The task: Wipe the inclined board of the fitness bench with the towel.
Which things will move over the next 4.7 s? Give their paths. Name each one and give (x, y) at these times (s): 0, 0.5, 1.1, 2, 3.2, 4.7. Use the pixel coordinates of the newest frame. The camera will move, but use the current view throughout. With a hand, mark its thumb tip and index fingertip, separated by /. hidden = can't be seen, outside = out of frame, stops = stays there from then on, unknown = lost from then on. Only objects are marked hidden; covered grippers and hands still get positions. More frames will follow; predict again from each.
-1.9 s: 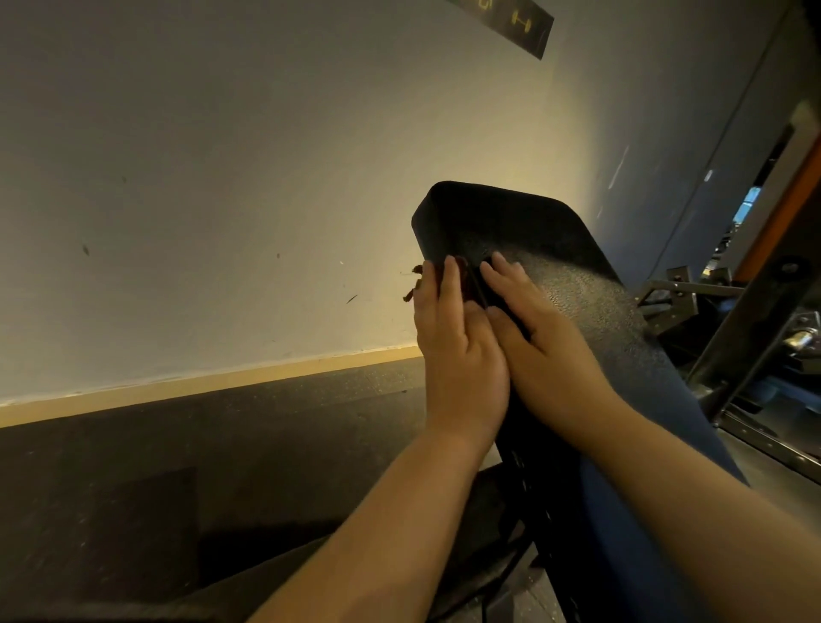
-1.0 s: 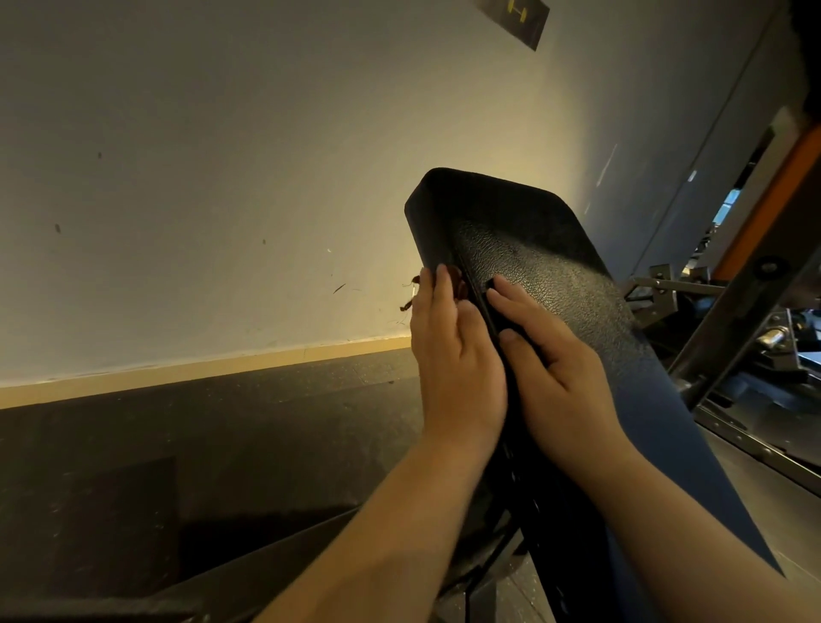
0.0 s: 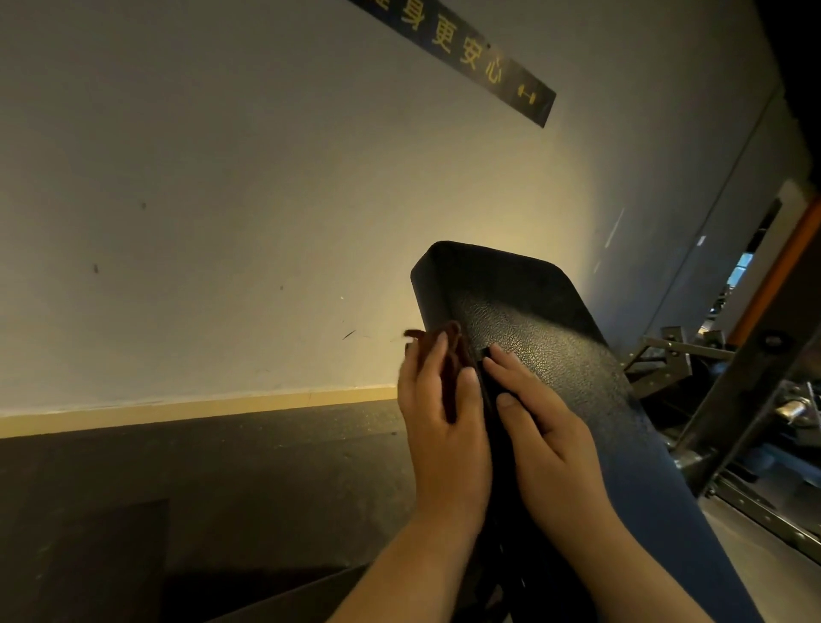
dark reddish-brown towel: (450, 356) (452, 366) (475, 474) (482, 432) (429, 263) (469, 434)
left hand: (467, 368)/(452, 328) (454, 388)/(441, 345) (516, 523)/(489, 452) (485, 463)/(470, 400) (428, 274)/(423, 242) (502, 448)/(465, 394)
right hand: (501, 395)/(486, 353) (513, 398)/(487, 364) (509, 398)/(488, 360) (505, 416)/(485, 369) (480, 345)/(463, 299) (503, 444)/(489, 381)

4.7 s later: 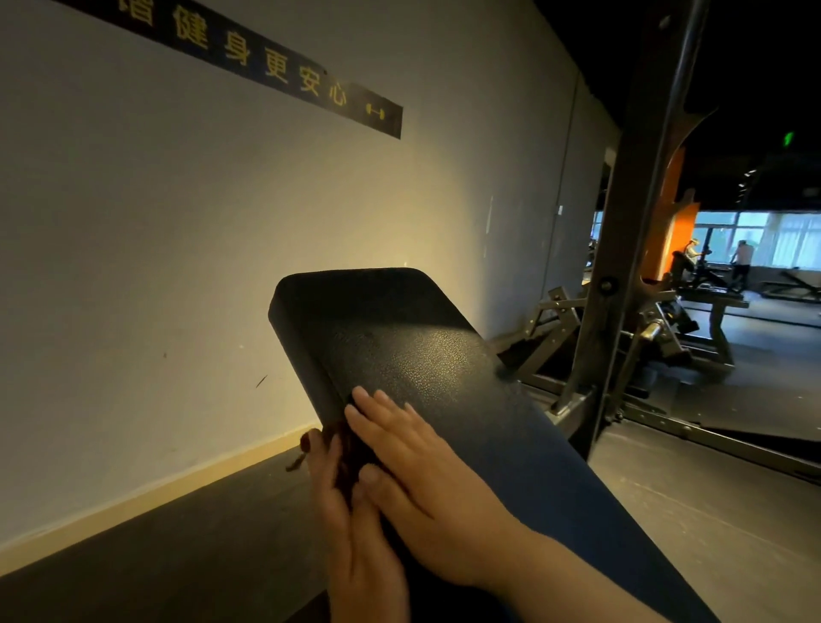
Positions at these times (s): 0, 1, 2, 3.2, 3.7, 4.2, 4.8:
dark reddish-brown towel: (344, 457) (330, 436) (349, 457) (432, 620) (400, 520) (435, 600) (364, 480)
left hand: (372, 462)/(338, 419) (359, 469)/(339, 426) (371, 507)/(351, 439) outside/(399, 580) (404, 549)/(372, 495) (470, 612)/(402, 549) (386, 487)/(343, 443)
right hand: (371, 458)/(348, 402) (397, 469)/(366, 425) (404, 484)/(378, 431) outside/(490, 589) outside/(479, 589) outside/(484, 587) (445, 502)/(421, 444)

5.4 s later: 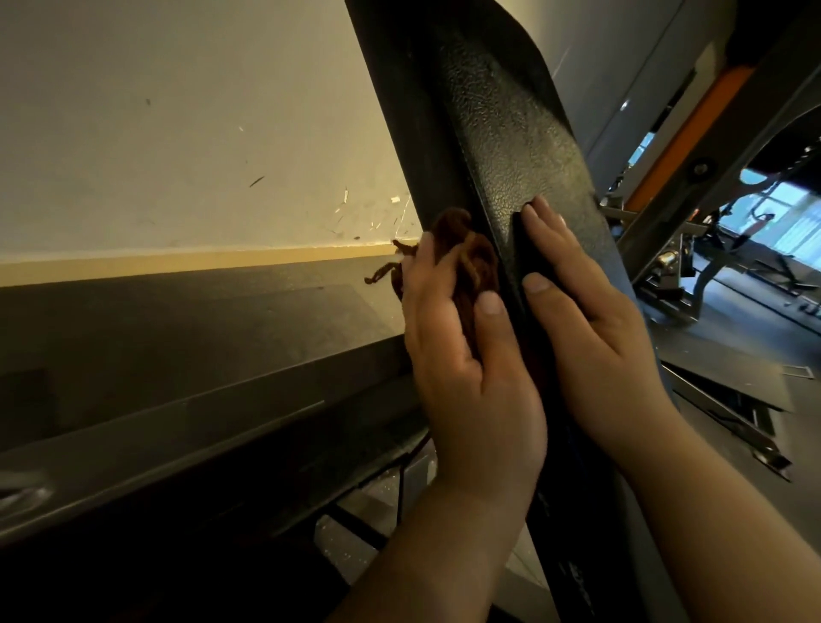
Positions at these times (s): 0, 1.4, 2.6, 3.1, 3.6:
dark reddish-brown towel: (467, 267) (484, 277) (519, 277) (503, 295) (516, 346)
left hand: (486, 293)/(468, 231) (502, 309)/(489, 246) (524, 319)/(525, 239) (515, 336)/(501, 257) (520, 381)/(502, 308)
right hand: (532, 282)/(526, 208) (534, 285)/(532, 214) (551, 286)/(540, 228) (552, 280)/(536, 222) (560, 356)/(548, 286)

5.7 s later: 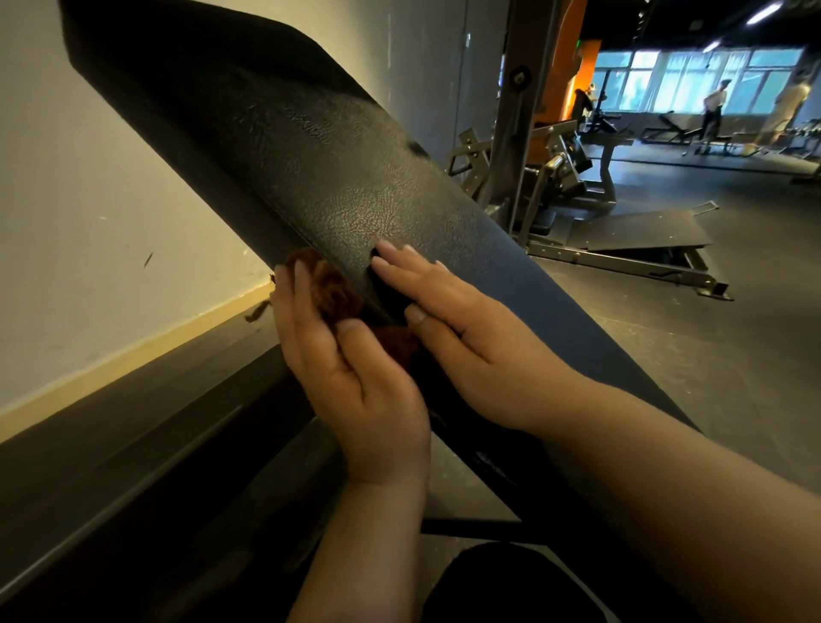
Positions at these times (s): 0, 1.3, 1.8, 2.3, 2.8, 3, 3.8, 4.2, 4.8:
dark reddish-brown towel: (332, 298) (355, 319) (362, 321) (337, 297) (305, 278) (318, 297) (359, 316) (381, 340) (349, 315)
left hand: (350, 328)/(300, 273) (374, 339)/(332, 297) (375, 339)/(333, 287) (351, 309)/(320, 271) (318, 295)/(297, 256) (333, 316)/(300, 276) (381, 336)/(335, 281) (405, 363)/(364, 305) (362, 334)/(321, 283)
right hand: (419, 310)/(383, 263) (439, 324)/(396, 280) (437, 324)/(393, 277) (436, 325)/(393, 277) (437, 328)/(392, 279) (439, 328)/(396, 280) (440, 323)/(397, 277) stops

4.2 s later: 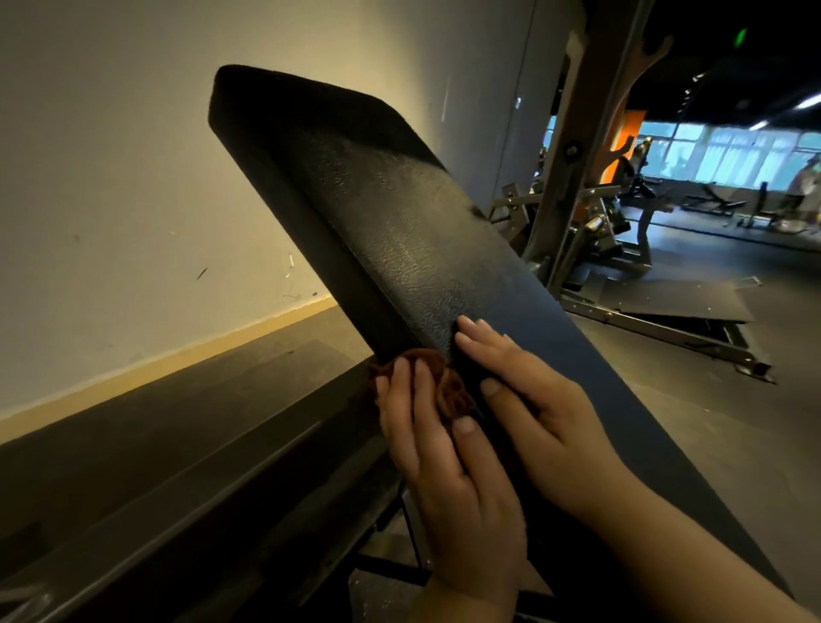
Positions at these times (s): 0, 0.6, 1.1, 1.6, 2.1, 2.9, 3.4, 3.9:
dark reddish-brown towel: (444, 393) (413, 364) (459, 417) (466, 416) (481, 439) (457, 422) (486, 456) (434, 397)
left hand: (462, 416)/(434, 360) (423, 383)/(391, 331) (472, 439)/(437, 379) (473, 438)/(440, 379) (493, 465)/(452, 403) (471, 448)/(428, 390) (504, 490)/(450, 430) (451, 426)/(405, 377)
right hand: (491, 381)/(461, 332) (494, 379)/(462, 335) (498, 395)/(467, 344) (518, 423)/(486, 374) (520, 426)/(489, 377) (524, 428)/(490, 380) (527, 427)/(491, 378) (539, 445)/(503, 391)

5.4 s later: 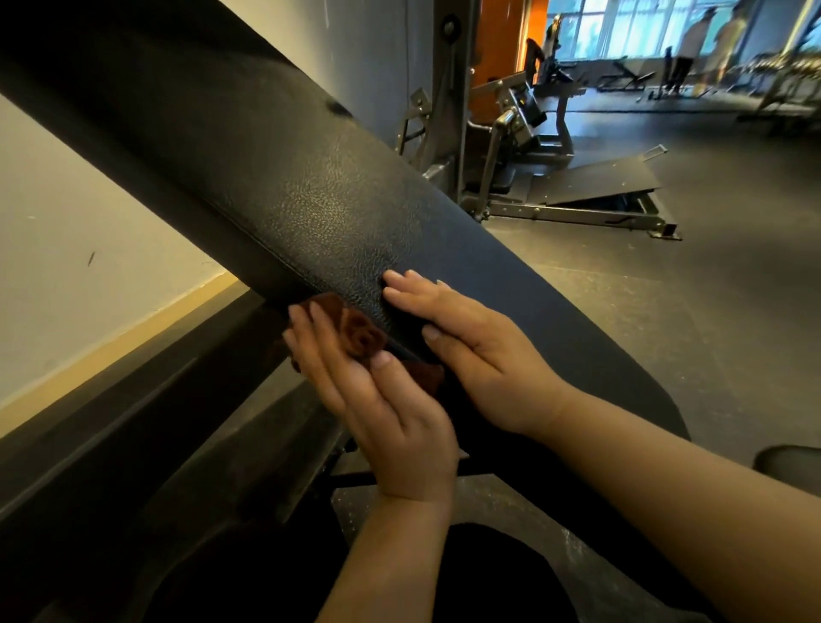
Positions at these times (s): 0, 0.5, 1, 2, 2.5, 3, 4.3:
dark reddish-brown towel: (355, 337) (355, 335) (354, 333) (385, 348) (414, 374) (426, 379) (413, 370)
right hand: (432, 328)/(391, 291) (434, 328)/(398, 291) (436, 327)/(399, 292) (469, 356)/(431, 320) (470, 356)/(431, 319) (478, 363)/(438, 319) (493, 368)/(456, 331)

